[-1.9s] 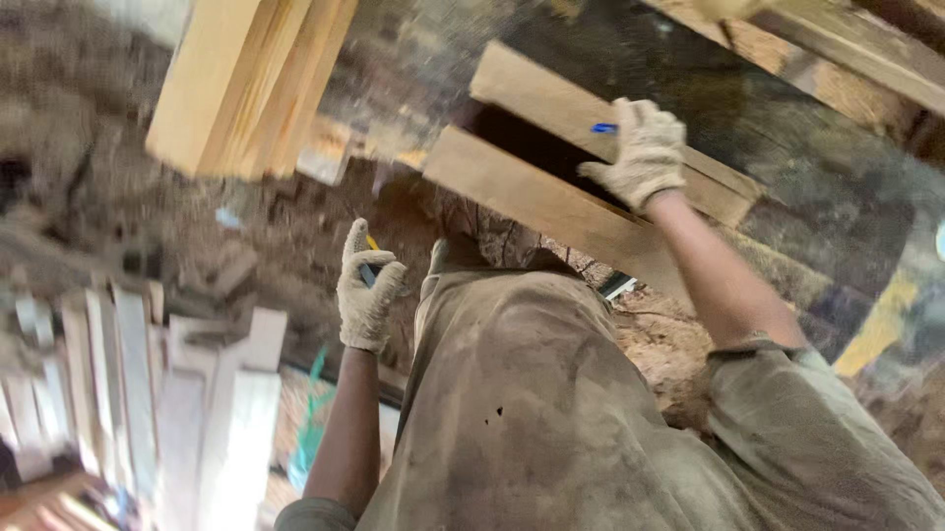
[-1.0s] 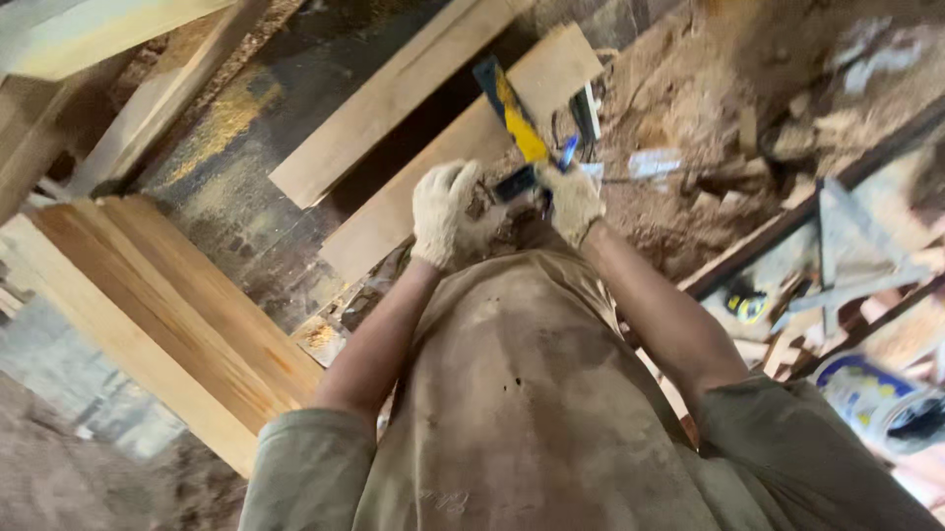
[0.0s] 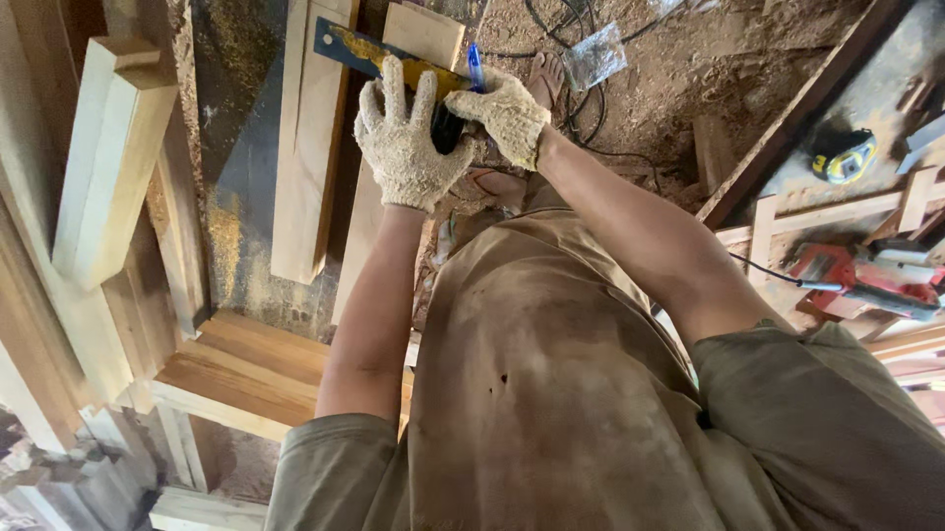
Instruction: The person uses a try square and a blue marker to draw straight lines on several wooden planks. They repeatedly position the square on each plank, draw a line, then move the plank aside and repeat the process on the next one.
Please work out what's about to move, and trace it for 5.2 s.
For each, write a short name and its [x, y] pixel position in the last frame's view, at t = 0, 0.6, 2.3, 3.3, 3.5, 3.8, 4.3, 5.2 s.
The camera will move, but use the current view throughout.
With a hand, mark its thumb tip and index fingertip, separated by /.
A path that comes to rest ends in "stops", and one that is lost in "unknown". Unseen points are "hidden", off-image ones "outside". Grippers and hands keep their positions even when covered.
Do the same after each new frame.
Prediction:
yellow and black try square: [406, 69] [401, 66] outside [323, 233] [328, 262] [328, 271] [321, 265] [320, 257]
blue marker pen: [475, 66] [469, 60] outside [256, 200] [266, 218] [269, 243] [251, 255] [246, 257]
left hand: [463, 140]/[428, 74] [464, 135]/[423, 70] [398, 37]/[380, 39] [367, 258]/[395, 244] [367, 301]/[400, 294] [358, 274]/[320, 259] [351, 247]/[312, 233] [346, 249]/[312, 235]
right hand: [452, 100]/[449, 80] [447, 92]/[443, 84] [507, 41]/[487, 17] [294, 213]/[297, 202] [295, 228]/[294, 220] [296, 251]/[293, 247] [278, 261]/[277, 259] [268, 261]/[269, 253]

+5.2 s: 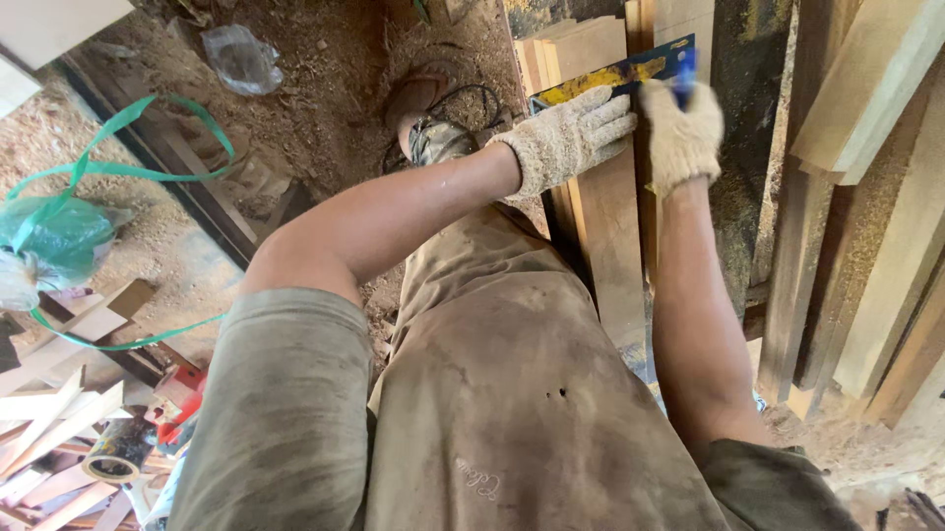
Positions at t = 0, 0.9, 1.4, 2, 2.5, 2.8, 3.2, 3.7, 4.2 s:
yellow and black try square: [594, 81] [558, 98] [566, 96] [584, 64] [603, 122] [740, 140] [644, 119] [651, 249] [614, 254]
blue marker pen: [685, 71] [662, 37] [677, 40] [603, 190] [765, 218] [667, 233] [600, 243] [608, 239] [575, 266]
wooden plank with a dark brown patch: [605, 192] [605, 192] [605, 192] [603, 218] [765, 121] [715, 240] [601, 202] [594, 198] [594, 198]
left hand: [586, 155]/[622, 142] [557, 167]/[599, 150] [544, 205]/[595, 151] [596, 29]/[619, 8] [591, 165]/[606, 122] [614, 223]/[628, 208] [558, 194]/[573, 176] [590, 278]/[613, 256] [553, 271]/[607, 267]
right hand: [659, 86]/[659, 88] [619, 61]/[618, 51] [638, 52]/[639, 54] [571, 211]/[632, 185] [701, 218]/[812, 213] [694, 296]/[713, 248] [597, 236]/[593, 214] [603, 235]/[592, 230] [577, 258]/[580, 253]

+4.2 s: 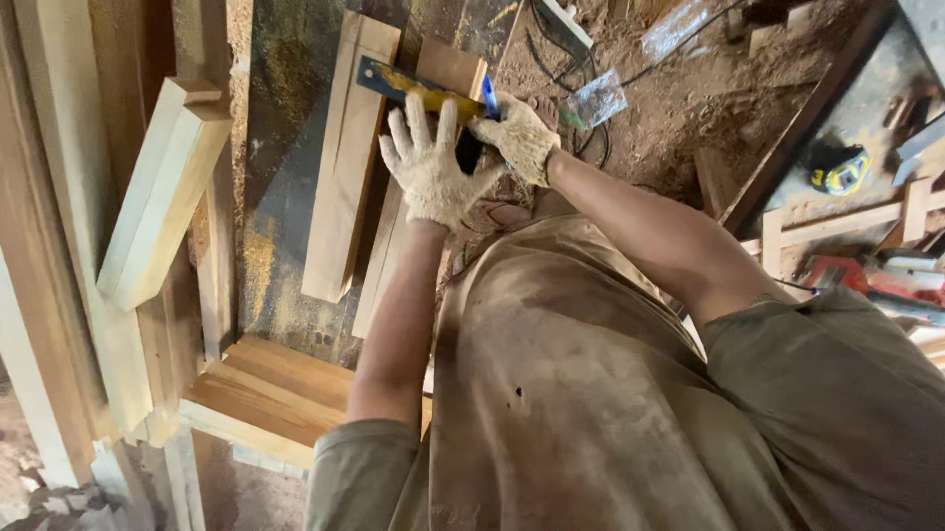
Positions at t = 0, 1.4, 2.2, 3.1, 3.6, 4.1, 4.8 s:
yellow and black try square: [431, 96] [435, 92] [442, 95] [431, 100] [490, 3] [423, 40] [281, 148]
blue marker pen: [489, 97] [492, 93] [527, 81] [519, 84] [558, 18] [501, 51] [329, 112]
left hand: [497, 169]/[447, 102] [488, 157]/[454, 98] [491, 157]/[462, 104] [481, 158]/[452, 107] [510, 204]/[488, 163] [470, 334]/[452, 272] [348, 371]/[294, 332]
right hand: [474, 125]/[471, 109] [473, 122]/[475, 122] [503, 66]/[501, 72] [502, 91]/[495, 97] [529, 77]/[515, 59] [470, 89]/[476, 97] [333, 149]/[333, 143]

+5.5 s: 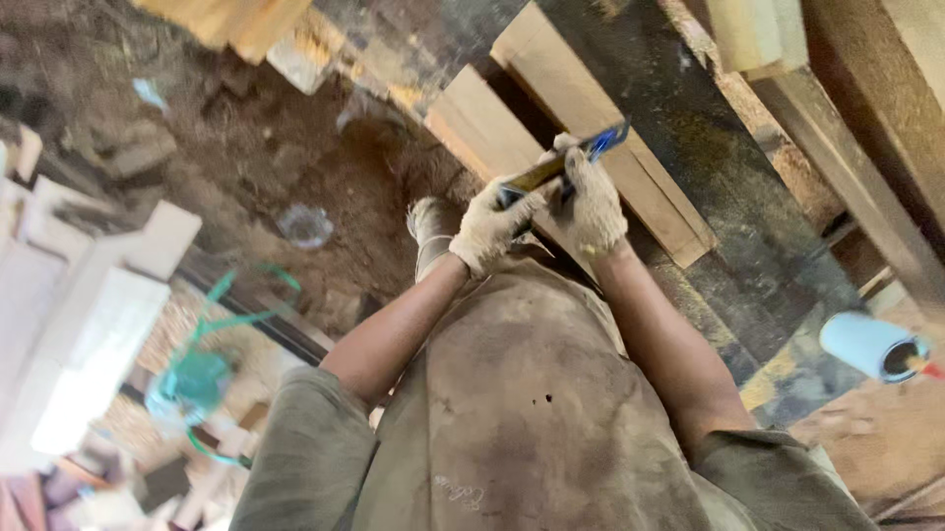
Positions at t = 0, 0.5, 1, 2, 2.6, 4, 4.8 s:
yellow and black try square: [546, 171] [489, 105] [491, 77] [494, 75] [498, 69] [475, 99] [484, 103]
blue marker pen: [602, 142] [539, 50] [538, 23] [540, 16] [548, 11] outside [521, 6]
left hand: [540, 196]/[537, 182] [474, 143]/[480, 145] [502, 149]/[531, 114] [533, 131]/[557, 98] [532, 128]/[557, 96] [524, 139]/[549, 106] [519, 153]/[543, 126]
right hand: [577, 152]/[565, 149] [526, 82]/[531, 75] [526, 44]/[529, 31] [526, 42]/[527, 31] [535, 36]/[535, 26] outside/[490, 22] [511, 47]/[506, 40]

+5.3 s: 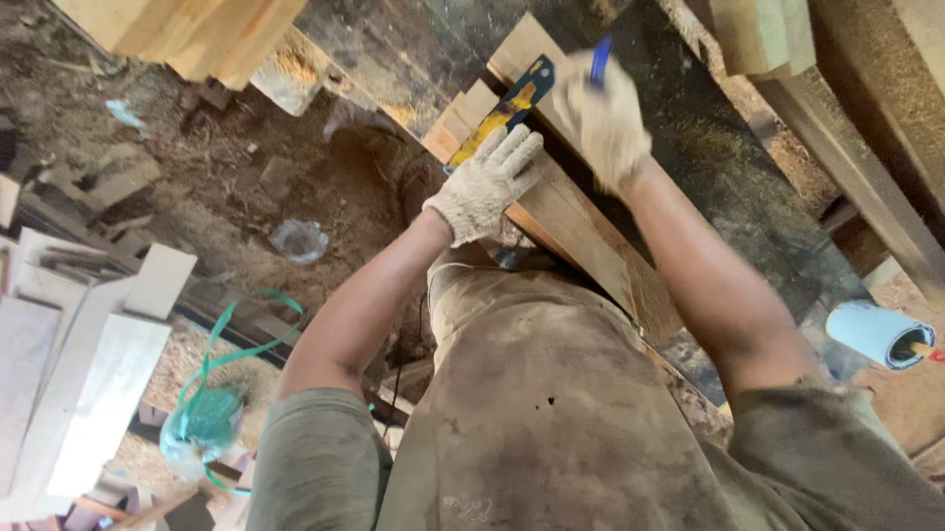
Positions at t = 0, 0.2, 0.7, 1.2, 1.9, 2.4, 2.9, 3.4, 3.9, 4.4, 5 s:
yellow and black try square: [493, 122] [472, 136] [369, 224] [367, 251] [759, 262] [692, 354] [680, 284] [693, 279] [701, 298] stops
blue marker pen: [600, 62] [592, 217] [655, 178] [676, 170] [764, 306] [689, 378] [686, 306] [713, 326] stops
wooden plank with a dark brown patch: [569, 214] [557, 193] [605, 131] [627, 142] stops
stack of pale wooden planks: hidden hidden [545, 192] [545, 192] [545, 192] [545, 192] [545, 192] [545, 192] [548, 212] [531, 235] [500, 244]
left hand: [508, 235]/[534, 176] [492, 147]/[489, 133] [379, 212]/[371, 194] [370, 231]/[362, 225] [590, 263]/[609, 229] [560, 213]/[548, 213] [489, 171]/[477, 165] [361, 125]/[363, 118] [466, 83]/[458, 94] [406, 162]/[423, 131] [390, 152]/[392, 154]
right hand: [568, 88]/[561, 84] [554, 245]/[587, 184] [606, 193]/[641, 144] [602, 177]/[652, 119] [631, 241]/[622, 230] [649, 342]/[638, 345] [643, 273]/[649, 289] [656, 261]/[659, 260] [677, 268]/[650, 268] [662, 271]/[640, 278] [639, 280]/[618, 283]

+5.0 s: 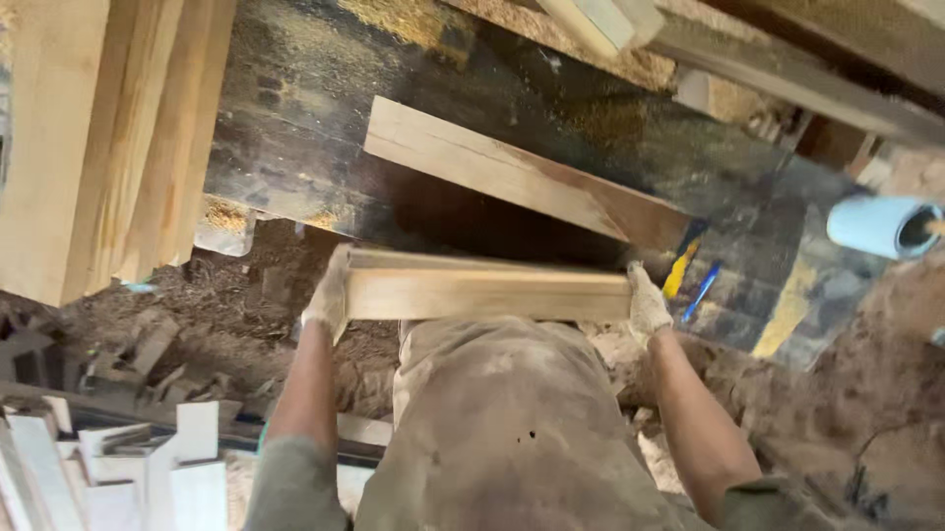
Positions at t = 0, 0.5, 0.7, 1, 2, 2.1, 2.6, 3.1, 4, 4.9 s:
stack of pale wooden planks: [487, 289] [506, 302] [506, 304] [499, 298] [537, 189] [550, 152] [569, 191] [540, 191] [320, 167] [223, 163]
left hand: [347, 256]/[355, 256] [361, 291]/[352, 268] [363, 292]/[353, 267] [359, 274]/[346, 251] [412, 62]/[401, 42] [396, 49]/[398, 49] [398, 98]/[407, 98] [338, 146]/[352, 148] [167, 302]/[200, 285] [133, 270]/[160, 251]
right hand: [632, 264]/[618, 275] [665, 262]/[624, 270] [650, 263]/[626, 273] [648, 273]/[630, 275] [729, 174]/[695, 184] [752, 185]/[703, 182] [709, 231]/[669, 218] [681, 214]/[651, 209] outside [296, 34]/[316, 12]

